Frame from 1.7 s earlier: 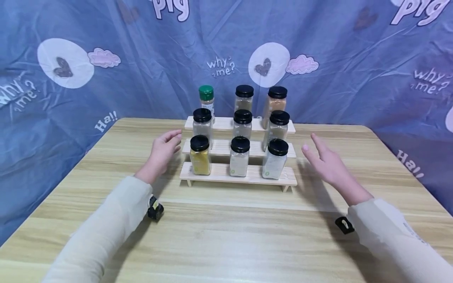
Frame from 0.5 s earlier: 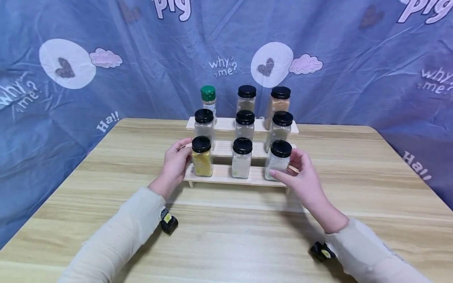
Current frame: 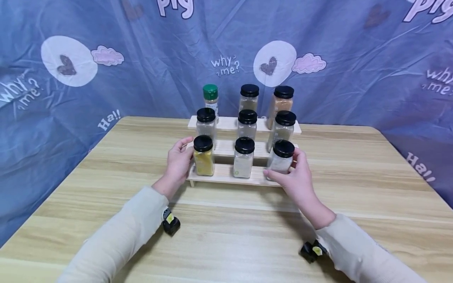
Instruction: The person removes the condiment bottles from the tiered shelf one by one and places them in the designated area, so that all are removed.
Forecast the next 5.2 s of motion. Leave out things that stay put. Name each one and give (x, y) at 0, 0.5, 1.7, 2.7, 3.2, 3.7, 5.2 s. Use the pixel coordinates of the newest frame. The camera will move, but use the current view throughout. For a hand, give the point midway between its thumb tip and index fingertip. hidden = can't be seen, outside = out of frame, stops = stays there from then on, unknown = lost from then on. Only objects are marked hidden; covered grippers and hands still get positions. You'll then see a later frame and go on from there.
black-lidded jar of white seasoning: (280, 160) (281, 160) (297, 148) (329, 130) (324, 132) (321, 132) (316, 140)
right hand: (282, 160) (283, 160) (298, 147) (328, 128) (324, 129) (322, 131) (319, 141)

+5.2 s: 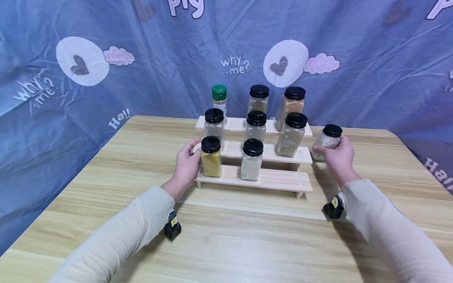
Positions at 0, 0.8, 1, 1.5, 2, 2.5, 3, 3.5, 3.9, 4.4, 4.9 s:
right hand: (330, 143) (330, 144) (329, 144) (333, 142) (340, 128) (342, 120) (330, 131) (303, 150) (282, 157) (270, 160) (263, 160)

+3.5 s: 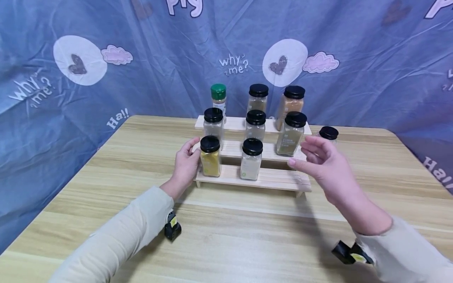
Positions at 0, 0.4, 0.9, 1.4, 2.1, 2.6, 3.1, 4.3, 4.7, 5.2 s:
black-lidded jar of off-white powder: (251, 159) (251, 159) (251, 159) (251, 159) (251, 159) (251, 159) (252, 161) (270, 152) (282, 152) (312, 151)
right hand: (303, 150) (281, 156) (269, 160) (262, 159) (254, 162) (254, 161) (254, 163) (272, 154) (285, 155) (315, 152)

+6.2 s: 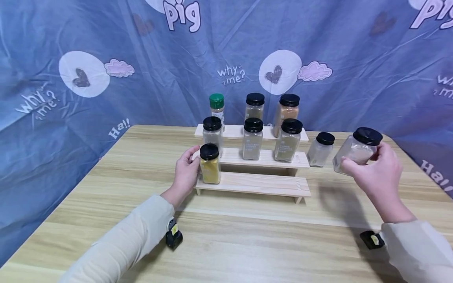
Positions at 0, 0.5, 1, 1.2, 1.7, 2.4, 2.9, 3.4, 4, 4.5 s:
black-lidded jar of off-white powder: (357, 151) (357, 150) (351, 150) (349, 149) (347, 150) (343, 152) stops
right hand: (362, 155) (364, 149) (359, 152) (356, 151) (355, 151) (351, 152) (351, 153) (360, 145) (372, 130) (364, 122)

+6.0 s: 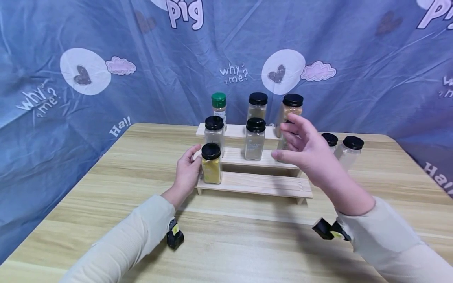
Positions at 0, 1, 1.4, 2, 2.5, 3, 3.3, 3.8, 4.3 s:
black-lidded jar of yellow powder: (212, 164) (212, 164) (212, 164) (212, 164) (211, 163) (211, 163) (211, 163) (219, 163) (237, 168)
right hand: (286, 134) (242, 157) (228, 161) (217, 161) (215, 161) (215, 162) (214, 161) (223, 160) (241, 165)

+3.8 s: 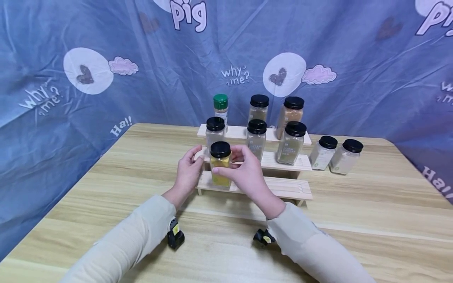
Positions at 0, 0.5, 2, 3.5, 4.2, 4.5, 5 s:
black-lidded jar of yellow powder: (220, 164) (238, 169) (320, 167) (377, 167) (371, 162) stops
right hand: (225, 161) (242, 166) (330, 168) (391, 172) (383, 165) (382, 164) (377, 161)

